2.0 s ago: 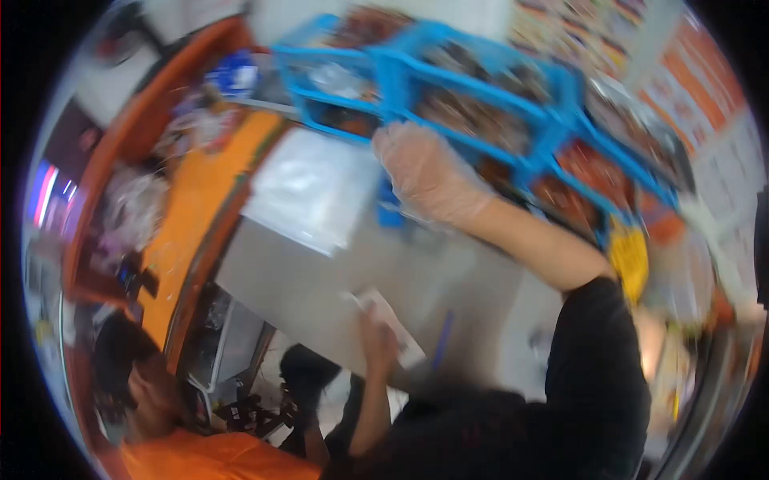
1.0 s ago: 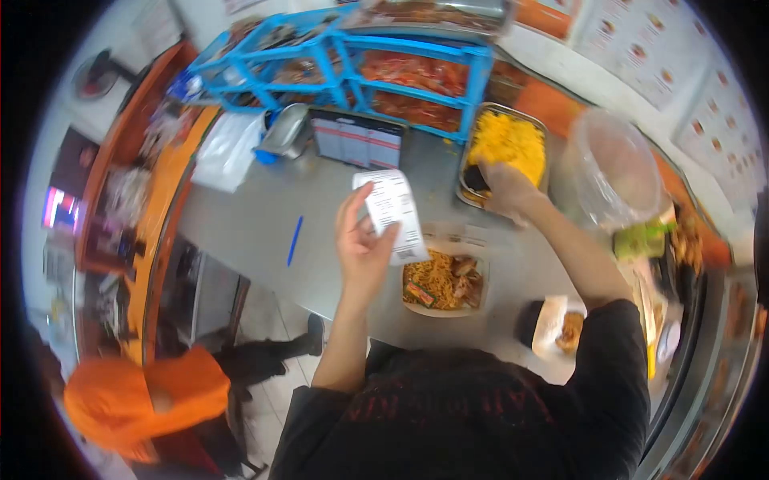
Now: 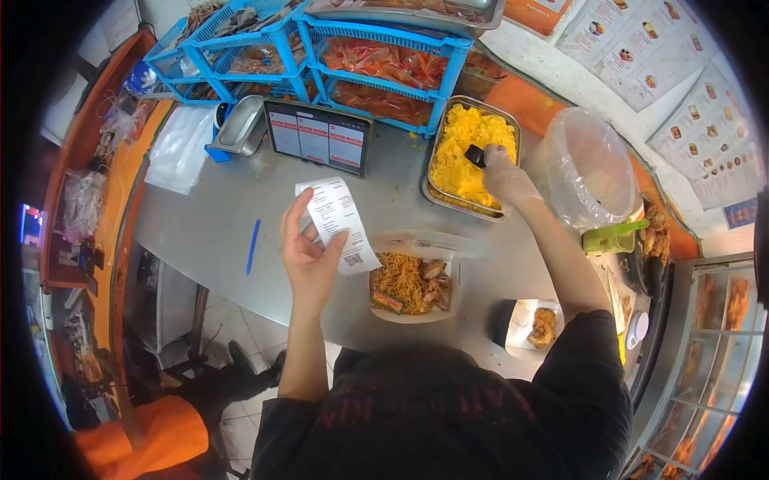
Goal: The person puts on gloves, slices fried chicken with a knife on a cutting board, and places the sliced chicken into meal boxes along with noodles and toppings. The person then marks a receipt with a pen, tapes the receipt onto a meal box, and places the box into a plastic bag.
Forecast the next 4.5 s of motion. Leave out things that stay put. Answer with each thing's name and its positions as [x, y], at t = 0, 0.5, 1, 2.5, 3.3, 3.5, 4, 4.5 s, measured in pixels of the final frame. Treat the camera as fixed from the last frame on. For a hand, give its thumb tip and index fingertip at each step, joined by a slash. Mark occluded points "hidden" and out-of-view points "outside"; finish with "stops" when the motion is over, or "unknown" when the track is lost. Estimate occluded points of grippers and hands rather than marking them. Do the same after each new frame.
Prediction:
white paper receipt: [340, 226] [335, 226] [327, 231] [351, 247] [342, 272] [350, 273] [390, 274] [429, 267]
black scoop with metal handle: [476, 156] [455, 180] [454, 184] [449, 276] [454, 184] [454, 185] stops
left hand: [346, 237]/[314, 190] [339, 239]/[308, 196] [335, 246]/[303, 203] [351, 253]/[330, 204] [361, 288]/[315, 211] [369, 287]/[324, 211] [402, 288]/[368, 208] [431, 287]/[407, 207]
right hand: [489, 172]/[485, 153] [473, 195]/[457, 165] [461, 199]/[451, 175] [445, 289]/[464, 265] [471, 193]/[451, 172] [469, 195]/[455, 174] [612, 298]/[620, 292] [544, 319]/[542, 314]

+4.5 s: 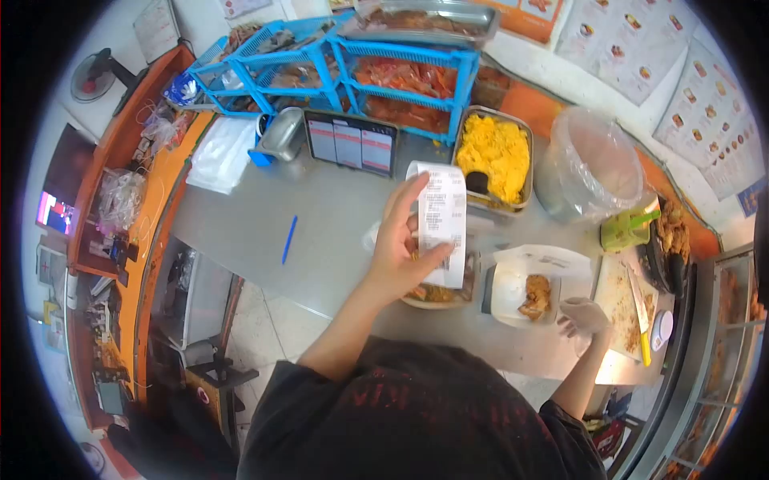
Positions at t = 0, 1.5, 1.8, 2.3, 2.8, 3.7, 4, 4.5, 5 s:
white paper receipt: [442, 223] [380, 215] [447, 234] [328, 253] [389, 279] [383, 257] [383, 257] [383, 257] [386, 277]
blue pen: [290, 240] [290, 240] [290, 240] [290, 240] [290, 240] [290, 240] [290, 240] [293, 223] [408, 332]
clear packet of brown sauce: hidden [591, 246] [526, 285] stops
left hand: [447, 248]/[423, 177] [378, 228]/[359, 175] [445, 250]/[436, 187] [352, 275]/[315, 199] [400, 311]/[383, 278] [384, 319]/[368, 278] [388, 285]/[381, 280] [303, 227]/[291, 215] [375, 309]/[391, 287]
right hand: [563, 308]/[562, 305] [617, 227]/[610, 232] [554, 300]/[556, 300] [490, 291]/[492, 290] [398, 299]/[411, 296] [439, 308]/[413, 309] [442, 290]/[400, 279] [364, 307]/[359, 292] [423, 311]/[414, 303]

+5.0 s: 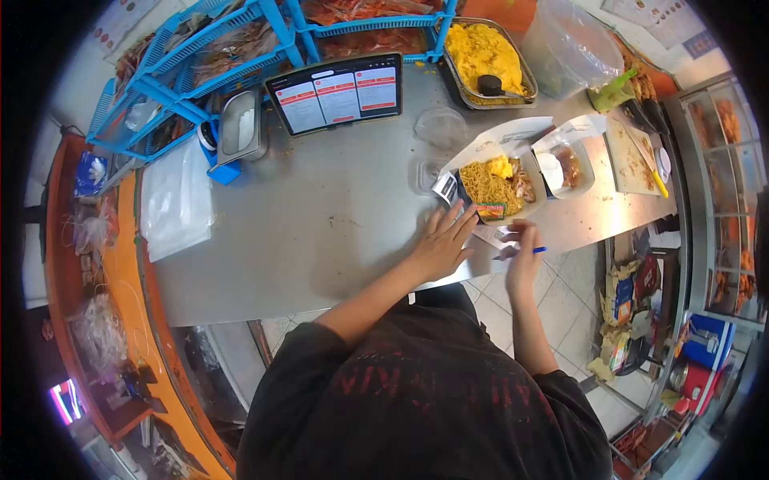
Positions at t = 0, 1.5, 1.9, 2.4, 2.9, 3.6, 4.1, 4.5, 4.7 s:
white paper receipt: [466, 214] [404, 230] stops
blue pen: [524, 253] [433, 237] [424, 251] [428, 254] [431, 252] [432, 252] [428, 260] stops
left hand: [468, 252]/[475, 221] [410, 255]/[400, 214] [411, 259]/[399, 215] [409, 258]/[400, 214] [410, 257]/[399, 214] [413, 263]/[406, 219] stops
right hand: [528, 226]/[509, 224] [416, 229]/[424, 233] [415, 234]/[422, 239] [413, 241]/[419, 246] [414, 243]/[421, 247] [417, 245]/[423, 247] [416, 249]/[424, 254] stops

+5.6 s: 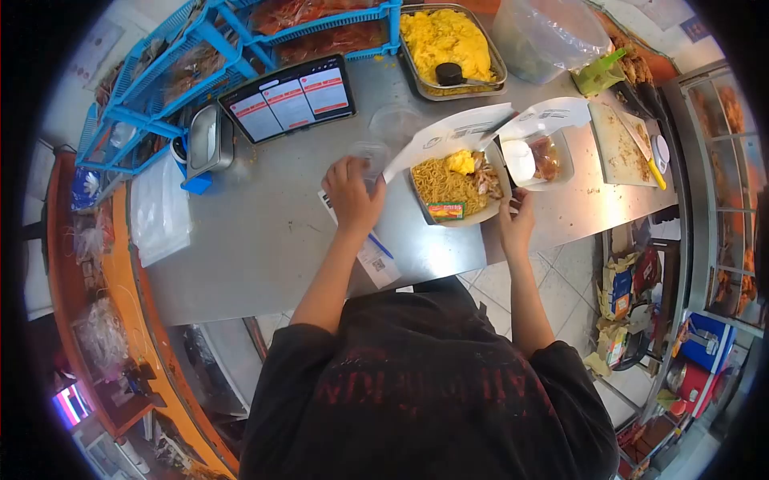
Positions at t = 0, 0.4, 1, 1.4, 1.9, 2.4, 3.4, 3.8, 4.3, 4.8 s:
orange meal box with noodles: [455, 180] [438, 201] [441, 204] [437, 211] [436, 212] [436, 211] [203, 275] [195, 282] [192, 281] [190, 268]
left hand: [389, 182]/[373, 167] [387, 221]/[375, 212] [391, 161]/[396, 155] [400, 210]/[375, 204] [400, 218]/[387, 203] [407, 254]/[407, 230] [233, 293]/[208, 265] [223, 300]/[214, 286] [224, 300]/[218, 299] [221, 284]/[215, 281]
right hand: [504, 199]/[515, 190] [486, 216]/[492, 193] [489, 152]/[485, 144] [468, 208]/[487, 182] [468, 218]/[475, 193] [472, 240]/[472, 217] [233, 218]/[231, 194] [187, 193]/[206, 169] [195, 189]/[204, 191] [235, 270]/[230, 250]

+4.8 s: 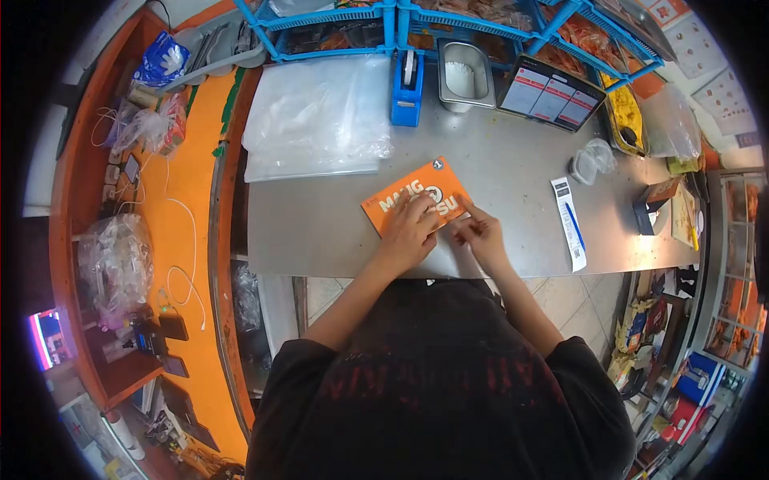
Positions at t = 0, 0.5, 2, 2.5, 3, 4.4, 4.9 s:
orange meal box with rice and chicken: [656, 208] [656, 208] [427, 202] [424, 197] [428, 201] [428, 199] [423, 198]
left hand: [434, 234]/[432, 228] [431, 229]/[436, 214] [385, 236]/[381, 227] [362, 160]/[358, 145] [381, 195]/[371, 183] [438, 235]/[433, 230] [444, 236]/[437, 232]
right hand: [459, 222]/[458, 199] [474, 225]/[500, 189] [482, 178]/[476, 172] [454, 110]/[441, 91] [461, 147]/[448, 135] [477, 212]/[467, 184] [395, 96]/[397, 104]

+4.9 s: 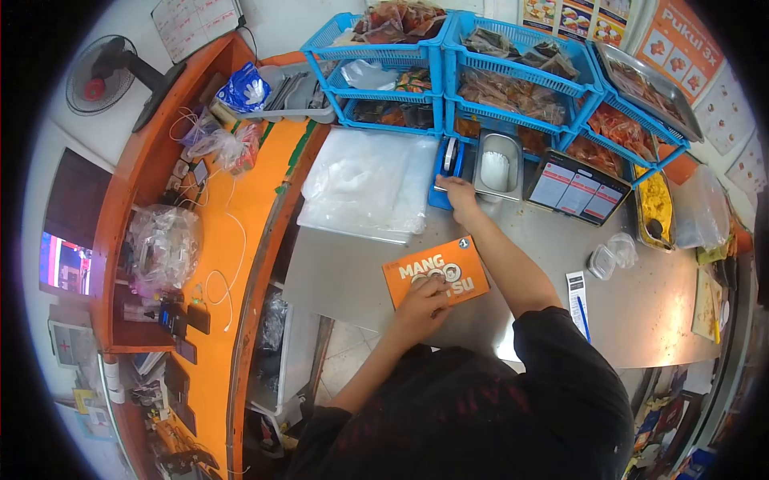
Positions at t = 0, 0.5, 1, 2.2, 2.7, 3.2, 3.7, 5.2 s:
white paper receipt: [578, 305] [578, 305] [578, 305] [512, 279] [400, 308] [400, 313] [395, 316] [350, 316]
small clear plastic container: [602, 260] [602, 260] [602, 260] [602, 260] [541, 257] [444, 277] stops
left hand: [448, 310]/[442, 306] [446, 309]/[444, 304] [442, 305]/[449, 282] [495, 278]/[488, 254] [381, 292]/[357, 256] [393, 293]/[376, 275] [387, 294]/[383, 281] [352, 294]/[351, 280]
right hand: [435, 178]/[437, 185] [440, 203]/[449, 208] [465, 310]/[498, 274] [530, 294]/[534, 285] [542, 280]/[547, 237] [449, 300]/[435, 249] [442, 225]/[448, 228] [427, 210]/[428, 206]

